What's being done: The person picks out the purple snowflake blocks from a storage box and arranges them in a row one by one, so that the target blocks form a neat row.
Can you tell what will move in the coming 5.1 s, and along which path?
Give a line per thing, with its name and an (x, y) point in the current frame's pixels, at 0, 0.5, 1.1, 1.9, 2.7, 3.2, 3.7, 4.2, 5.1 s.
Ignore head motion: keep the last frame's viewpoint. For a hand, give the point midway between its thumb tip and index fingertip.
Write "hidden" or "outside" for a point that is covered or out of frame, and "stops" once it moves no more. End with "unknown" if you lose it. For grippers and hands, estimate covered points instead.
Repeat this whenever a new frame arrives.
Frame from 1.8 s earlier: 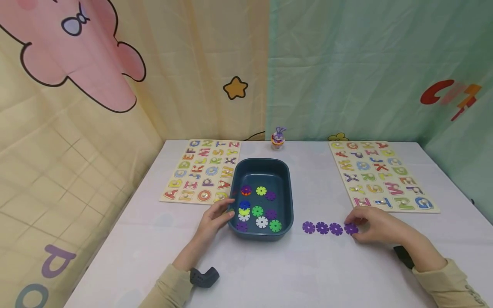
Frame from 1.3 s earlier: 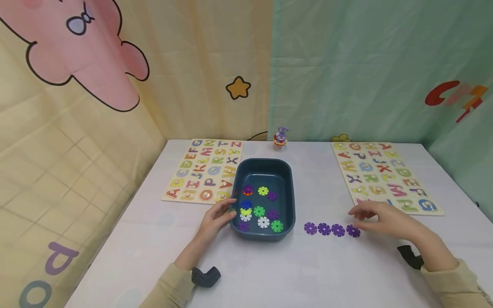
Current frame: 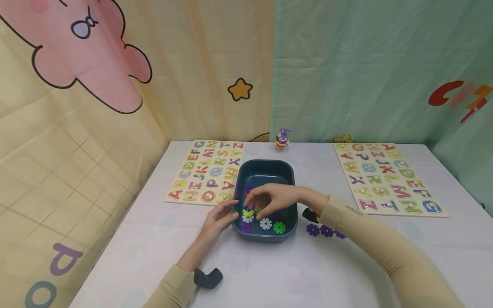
purple snowflake block: (246, 227) (246, 227) (249, 228) (251, 229) (250, 226) (257, 205) (308, 189) (359, 208) (370, 229)
right hand: (250, 213) (246, 222) (248, 230) (249, 232) (249, 229) (257, 205) (306, 192) (359, 210) (371, 231)

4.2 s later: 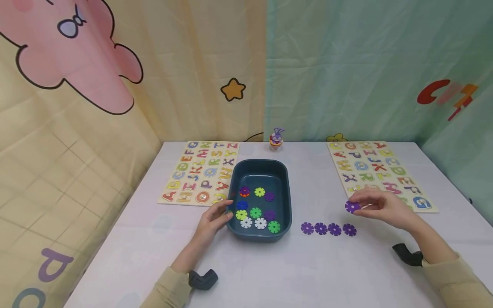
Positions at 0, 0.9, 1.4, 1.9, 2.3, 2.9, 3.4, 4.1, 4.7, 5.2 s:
purple snowflake block: (352, 206) (363, 227) (364, 229) stops
right hand: (353, 208) (364, 228) (365, 231) (364, 231) (364, 231) (363, 230) (333, 193) (268, 189) (265, 199) (265, 199)

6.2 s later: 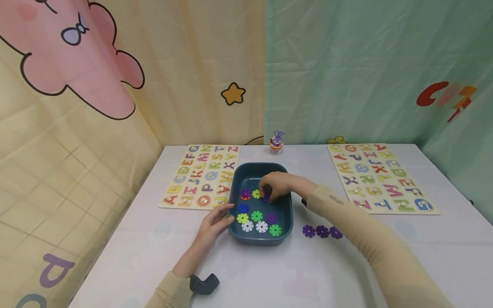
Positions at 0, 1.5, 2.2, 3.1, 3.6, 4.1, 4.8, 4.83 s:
purple snowflake block: (267, 198) (355, 208) (379, 226) (379, 230) stops
right hand: (264, 200) (353, 210) (376, 228) (376, 233) (377, 233) (375, 232) (325, 202) (321, 202)

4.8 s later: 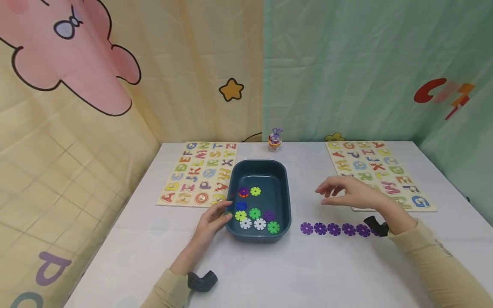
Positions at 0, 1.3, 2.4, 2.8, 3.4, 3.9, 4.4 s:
purple snowflake block: (269, 215) (267, 216) (264, 212) (271, 198) (317, 188) (360, 198) (387, 212)
right hand: (319, 200) (264, 219) (261, 215) (268, 201) (315, 194) (359, 200) (385, 214)

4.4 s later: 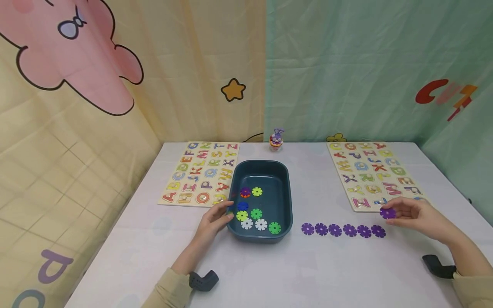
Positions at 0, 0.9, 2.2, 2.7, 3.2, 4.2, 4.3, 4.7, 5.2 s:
purple snowflake block: (388, 213) (392, 223) (392, 229) stops
right hand: (387, 215) (390, 224) (392, 232) (391, 230) (356, 200) (253, 188) (250, 189) (244, 191) (243, 193)

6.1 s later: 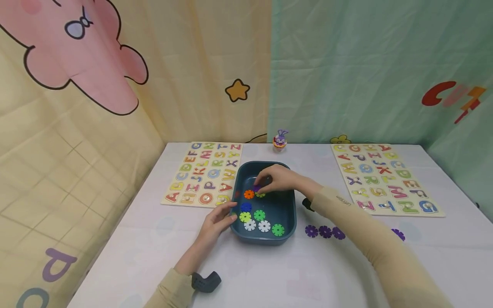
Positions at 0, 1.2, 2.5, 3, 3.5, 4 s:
purple snowflake block: (257, 187) (347, 196) (409, 227) (412, 233) stops
right hand: (255, 190) (347, 199) (410, 229) (412, 235) stops

